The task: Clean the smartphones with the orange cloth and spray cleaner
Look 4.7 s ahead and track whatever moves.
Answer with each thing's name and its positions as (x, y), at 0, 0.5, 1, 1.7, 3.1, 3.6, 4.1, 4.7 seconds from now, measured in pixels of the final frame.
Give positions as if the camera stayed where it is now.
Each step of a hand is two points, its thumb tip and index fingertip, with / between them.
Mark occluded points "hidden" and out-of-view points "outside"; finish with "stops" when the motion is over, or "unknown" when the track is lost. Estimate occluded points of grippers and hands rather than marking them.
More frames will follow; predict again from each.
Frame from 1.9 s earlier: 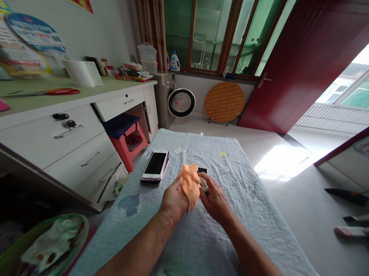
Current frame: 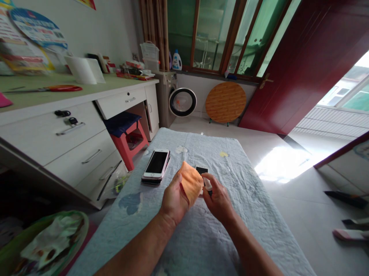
orange cloth: (192, 182) (194, 183) (194, 184) (192, 182) (188, 180) (195, 196) (199, 209) (199, 218)
small spray bottle: (208, 186) (209, 185) (209, 186) (209, 188) (204, 192) (227, 171) (223, 174) (222, 175)
left hand: (183, 173)/(190, 168) (187, 175)/(192, 169) (187, 175)/(194, 169) (183, 172)/(193, 168) (180, 170)/(187, 165) (195, 178)/(198, 187) (205, 191)/(204, 198) (209, 201)/(209, 195)
right hand: (205, 187)/(201, 175) (206, 187)/(202, 174) (205, 189)/(203, 173) (205, 189)/(202, 178) (204, 196)/(195, 182) (224, 174)/(225, 166) (226, 180)/(226, 165) (227, 177)/(225, 169)

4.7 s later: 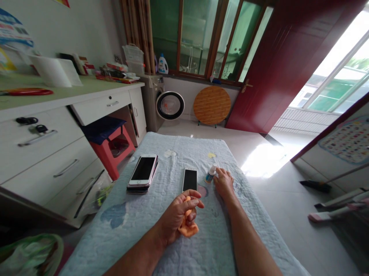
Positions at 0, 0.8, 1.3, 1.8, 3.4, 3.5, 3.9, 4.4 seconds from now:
orange cloth: (189, 221) (187, 219) (186, 220) (186, 221) (192, 195) (191, 194) (197, 191) (196, 184)
clear bottle cap: hidden (222, 161) (213, 167) (212, 169) (216, 152) stops
left hand: (198, 202)/(198, 196) (190, 189)/(198, 199) (191, 191)/(199, 199) (191, 191)/(198, 198) (188, 188)/(187, 182) (187, 187)/(185, 181) (195, 191)/(193, 184) (191, 188)/(191, 189)
right hand: (215, 177)/(213, 169) (219, 164)/(218, 161) (214, 168)/(210, 166) (213, 168)/(209, 167) (192, 204)/(192, 175) unknown

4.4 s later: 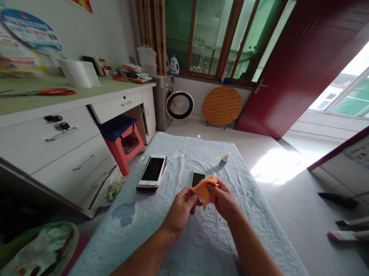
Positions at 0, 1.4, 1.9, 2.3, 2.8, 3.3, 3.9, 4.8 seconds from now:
orange cloth: (205, 190) (201, 179) (197, 187) (199, 195) (203, 178) (202, 181) (193, 191) (191, 170)
left hand: (200, 194)/(200, 194) (193, 204)/(193, 188) (191, 200)/(193, 189) (190, 200)/(193, 190) (195, 203)/(193, 189) (200, 203)/(191, 186) (198, 202)/(190, 186) (199, 205)/(190, 185)
right hand: (208, 184)/(206, 182) (201, 187)/(198, 184) (199, 192)/(194, 196) (205, 200)/(200, 207) (204, 185)/(199, 182) (203, 185)/(197, 184) (198, 198)/(191, 201) (193, 177)/(188, 178)

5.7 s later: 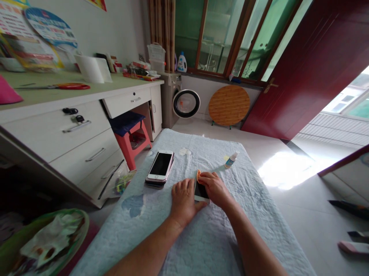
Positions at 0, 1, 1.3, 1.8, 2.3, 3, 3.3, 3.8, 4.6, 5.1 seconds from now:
orange cloth: (199, 176) (199, 171) (199, 171) (196, 171) (210, 171) (212, 191) (208, 197) (199, 194) (211, 172) (199, 168)
left hand: (206, 200)/(196, 181) (205, 201)/(197, 184) (208, 201)/(198, 186) (208, 201)/(204, 188) (210, 200)/(204, 191) stops
right hand: (202, 181)/(196, 185) (201, 175)/(196, 177) (200, 176)/(195, 177) (198, 175)/(193, 175) (211, 174)/(207, 175) (216, 194)/(212, 196) (211, 199)/(207, 203) (204, 200)/(199, 204) (211, 176)/(209, 178) (202, 174)/(198, 173)

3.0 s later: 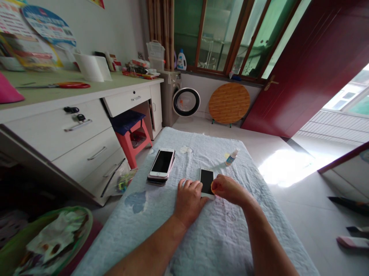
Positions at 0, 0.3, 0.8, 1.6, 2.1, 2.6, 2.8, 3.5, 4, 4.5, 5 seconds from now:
orange cloth: (213, 187) (209, 194) (200, 190) (212, 169) (200, 165) (212, 168) (213, 167) (203, 165) (212, 168) (199, 165) (211, 166)
right hand: (217, 191)/(213, 193) (212, 195)/(209, 199) (206, 196)/(201, 200) (212, 173)/(210, 175) (203, 172)/(199, 170) (213, 172)/(210, 173) (214, 172)/(210, 173) (204, 171)/(201, 169) (213, 168)/(211, 169) (202, 165)/(199, 165) (213, 168)/(211, 168)

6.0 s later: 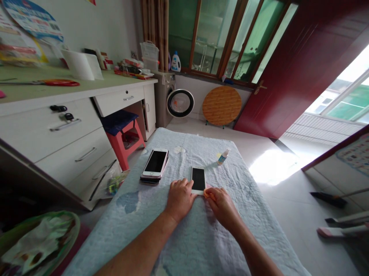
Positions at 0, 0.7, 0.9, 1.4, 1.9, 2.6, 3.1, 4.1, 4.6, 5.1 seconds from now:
orange cloth: (206, 193) (203, 174) (203, 167) (190, 165) (188, 169) (195, 173) (200, 175) (203, 190) (195, 191) (200, 188)
left hand: (196, 194)/(195, 183) (196, 194)/(194, 185) (196, 194)/(195, 184) (196, 194)/(194, 184) (194, 193)/(190, 180) (189, 190)/(186, 168) (194, 192)/(195, 181) (190, 188)/(197, 183) (191, 188)/(198, 183) (190, 191)/(197, 183)
right hand: (208, 196)/(204, 197) (204, 176)/(201, 178) (204, 168)/(201, 169) (193, 165)/(190, 166) (190, 170)/(188, 174) (192, 192)/(189, 196) (203, 181)/(198, 182) (206, 195)/(203, 197) (199, 194)/(196, 195) (201, 189)/(200, 194)

